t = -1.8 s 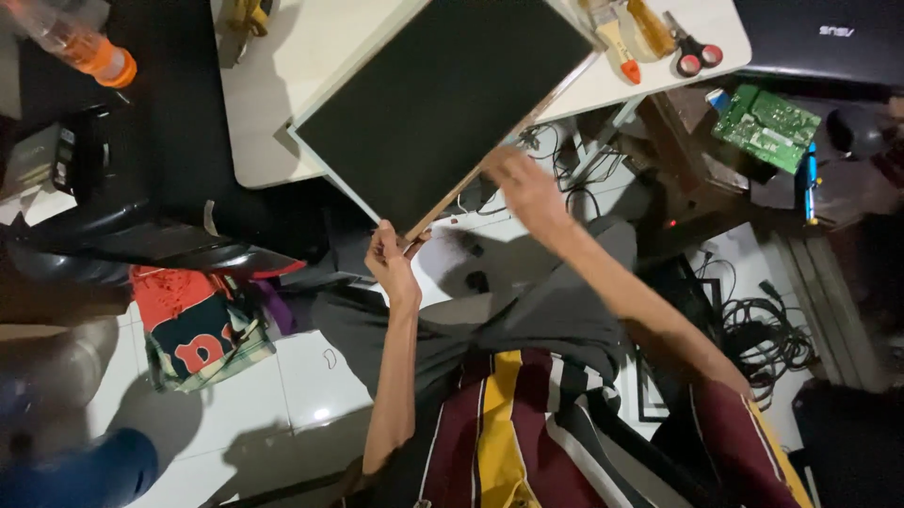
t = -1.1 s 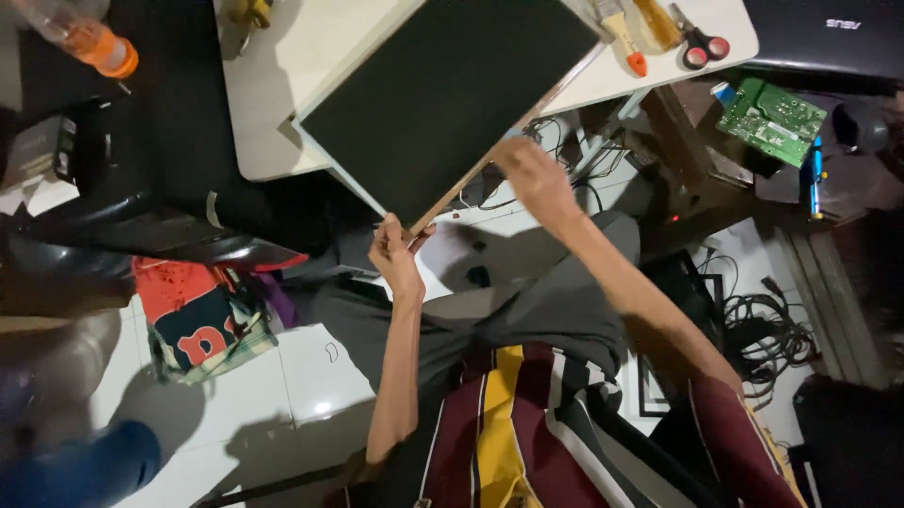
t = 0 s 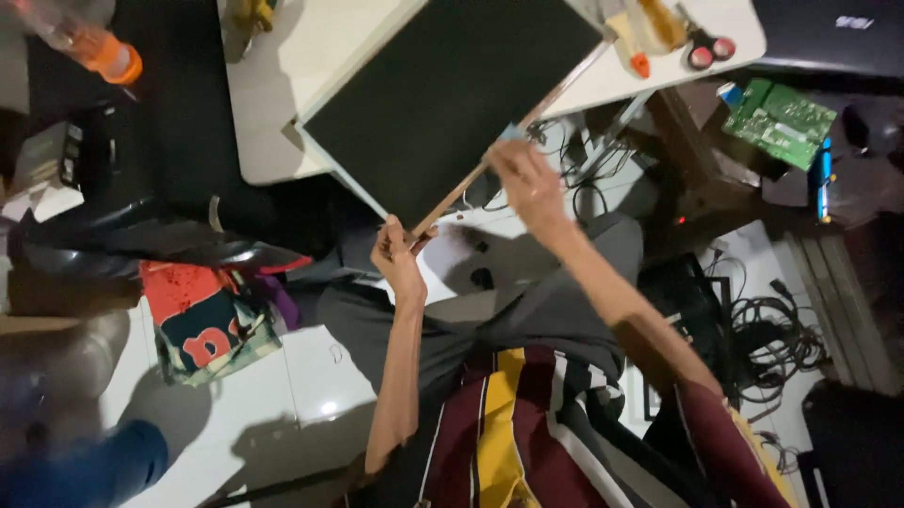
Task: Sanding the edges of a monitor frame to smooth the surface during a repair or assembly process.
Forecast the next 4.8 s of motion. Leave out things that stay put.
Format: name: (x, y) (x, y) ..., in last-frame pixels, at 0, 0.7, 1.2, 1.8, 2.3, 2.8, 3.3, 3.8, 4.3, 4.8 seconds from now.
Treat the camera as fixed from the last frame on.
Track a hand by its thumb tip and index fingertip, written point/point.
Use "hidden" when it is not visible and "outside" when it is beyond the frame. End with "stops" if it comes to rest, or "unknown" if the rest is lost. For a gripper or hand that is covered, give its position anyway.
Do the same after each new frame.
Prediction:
small blue-grey sandpaper piece: (508, 137) (520, 134) (564, 94) (563, 91) (561, 97) (547, 110) (519, 138) (515, 140) (515, 140) (523, 132)
right hand: (495, 159)/(489, 154) (508, 157)/(497, 145) (548, 116)/(541, 109) (558, 111)/(551, 97) (552, 118)/(541, 104) (531, 128)/(523, 128) (508, 157)/(499, 149) (510, 159)/(496, 152) (506, 155)/(493, 149) (513, 148)/(501, 141)

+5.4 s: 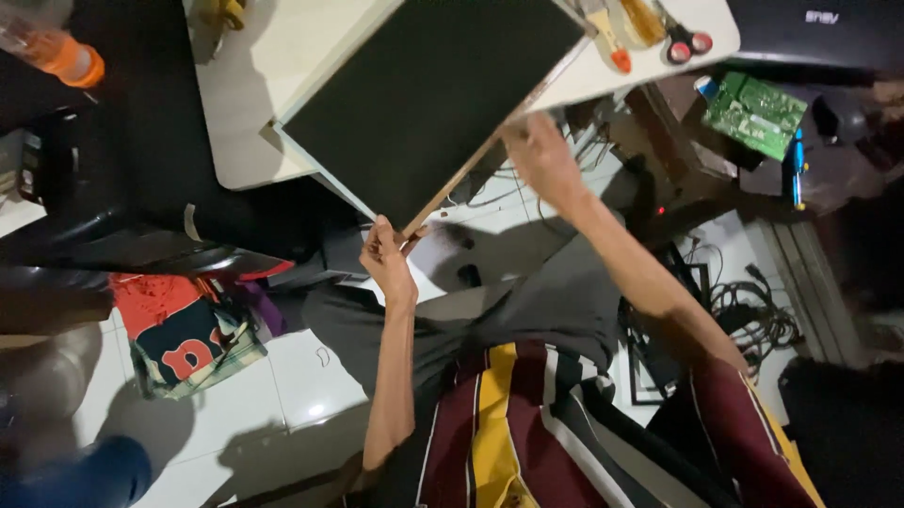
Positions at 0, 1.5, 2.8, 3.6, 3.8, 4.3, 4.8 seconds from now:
small blue-grey sandpaper piece: (518, 121) (486, 156) (468, 172) (471, 165) (471, 167) (470, 158) (466, 157)
right hand: (505, 140)/(505, 137) (471, 176)/(464, 175) (454, 187)/(445, 186) (459, 182)/(447, 176) (454, 186)/(444, 181) (462, 177)/(448, 175) (461, 177)/(445, 173)

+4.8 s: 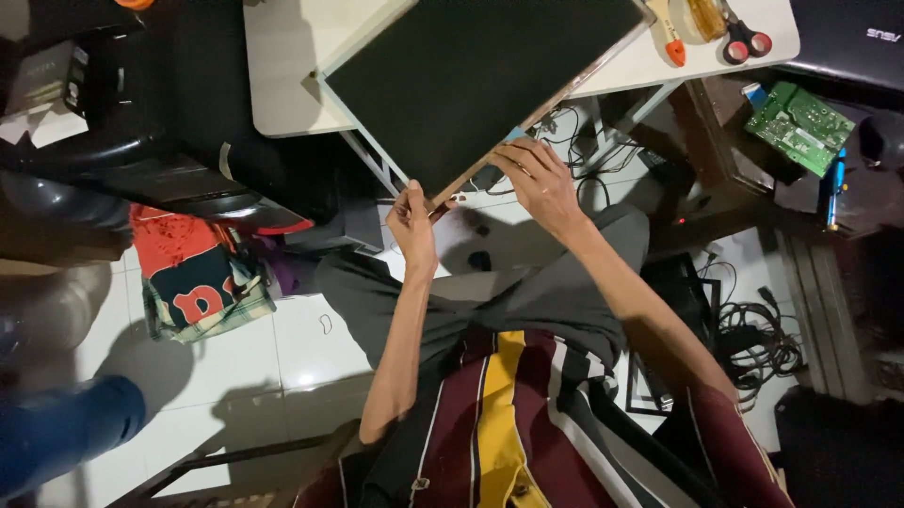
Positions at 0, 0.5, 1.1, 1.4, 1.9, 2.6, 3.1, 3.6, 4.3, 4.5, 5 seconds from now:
small blue-grey sandpaper piece: (513, 138) (493, 157) (492, 157) (496, 153) (544, 126) (582, 100) (602, 82) (608, 81) (599, 85) (590, 96) (616, 74)
left hand: (415, 186)/(429, 194) (418, 181)/(432, 187) (417, 181)/(431, 194) (417, 182)/(433, 199) (415, 190)/(428, 197) (416, 193)/(434, 202) (412, 195)/(431, 209) (412, 196)/(428, 201) (416, 194)/(438, 209) stops
right hand: (504, 159)/(489, 152) (480, 178)/(465, 173) (476, 182)/(464, 176) (483, 174)/(468, 168) (530, 144)/(515, 139) (574, 114)/(560, 110) (590, 97)/(580, 98) (597, 94)/(596, 102) (585, 97)/(577, 114) (585, 111)/(573, 128) (606, 90)/(593, 95)

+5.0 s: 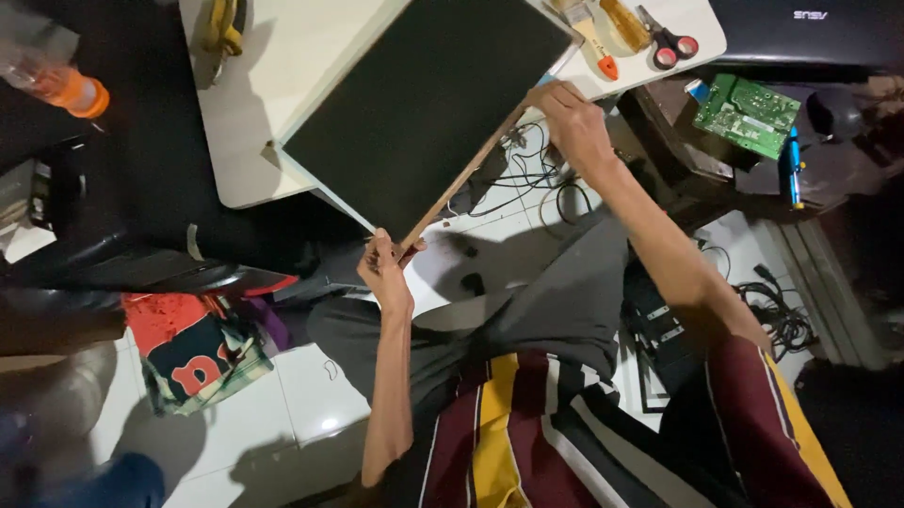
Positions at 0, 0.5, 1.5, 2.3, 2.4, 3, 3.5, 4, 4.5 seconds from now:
small blue-grey sandpaper piece: (544, 85) (512, 122) (555, 88) (539, 92) (532, 101) (535, 98) (537, 85) (514, 117) (528, 101)
right hand: (537, 102)/(527, 108) (502, 141)/(495, 145) (546, 106)/(533, 103) (530, 112)/(513, 108) (522, 125)/(510, 123) (525, 120)/(514, 117) (528, 102)/(514, 99) (512, 140)/(491, 135) (516, 124)/(507, 115)

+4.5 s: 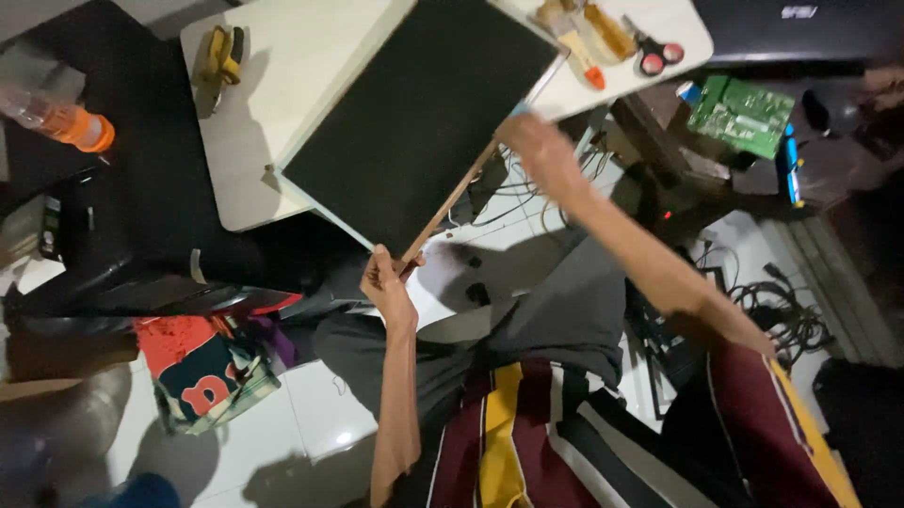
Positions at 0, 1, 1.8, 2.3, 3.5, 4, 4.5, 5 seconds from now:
small blue-grey sandpaper piece: (517, 113) (526, 98) (467, 183) (522, 181) (508, 181) (505, 161) (530, 151) (504, 160)
left hand: (378, 247)/(402, 252) (379, 246)/(394, 267) (375, 243)/(397, 249) (373, 250)/(392, 252) (354, 248)/(347, 252) (358, 248)/(354, 238) (356, 251)/(353, 240) (366, 251)/(373, 247)
right hand: (507, 136)/(498, 128) (524, 126)/(505, 113) (465, 204)/(446, 201) (515, 185)/(507, 179) (505, 165)/(513, 165) (501, 154)/(504, 156) (532, 137)/(535, 134) (509, 150)/(515, 145)

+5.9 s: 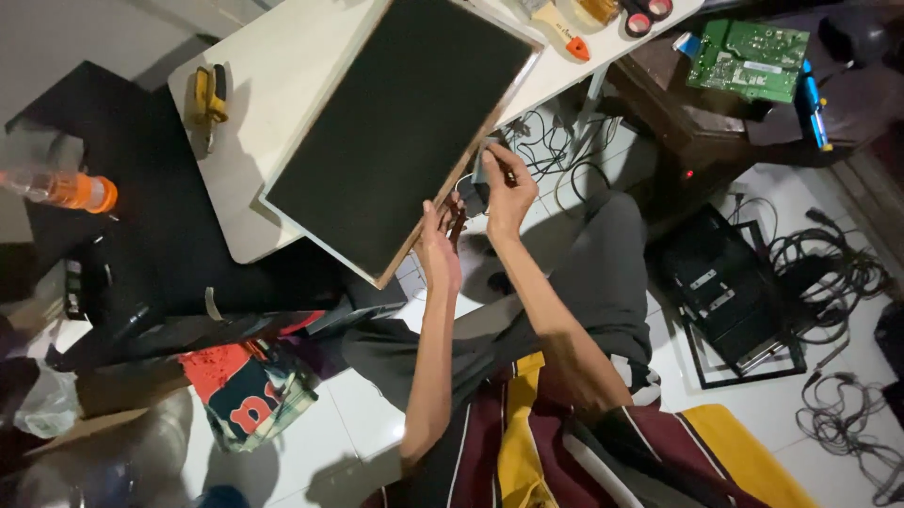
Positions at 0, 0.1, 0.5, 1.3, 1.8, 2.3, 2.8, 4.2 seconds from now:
black monitor panel with metal frame: (400, 124) (393, 125) (391, 112) (390, 109) (391, 108) (393, 111) (389, 112) (398, 107)
small blue-grey sandpaper piece: (483, 161) (488, 157) (467, 169) (423, 232) (402, 251) (388, 265) (374, 266) (382, 267)
left hand: (428, 200)/(445, 194) (429, 209)/(439, 201) (367, 266)/(377, 259) (371, 259)/(381, 256) (370, 258)/(377, 252) (374, 264)/(384, 253) (378, 270)/(381, 255) (386, 271)/(385, 256)
right hand: (485, 156)/(493, 148) (488, 149)/(497, 141) (464, 157)/(454, 146) (401, 225)/(404, 223) (381, 250)/(381, 248) (373, 269)/(373, 264) (362, 268)/(364, 266) (369, 263)/(381, 268)

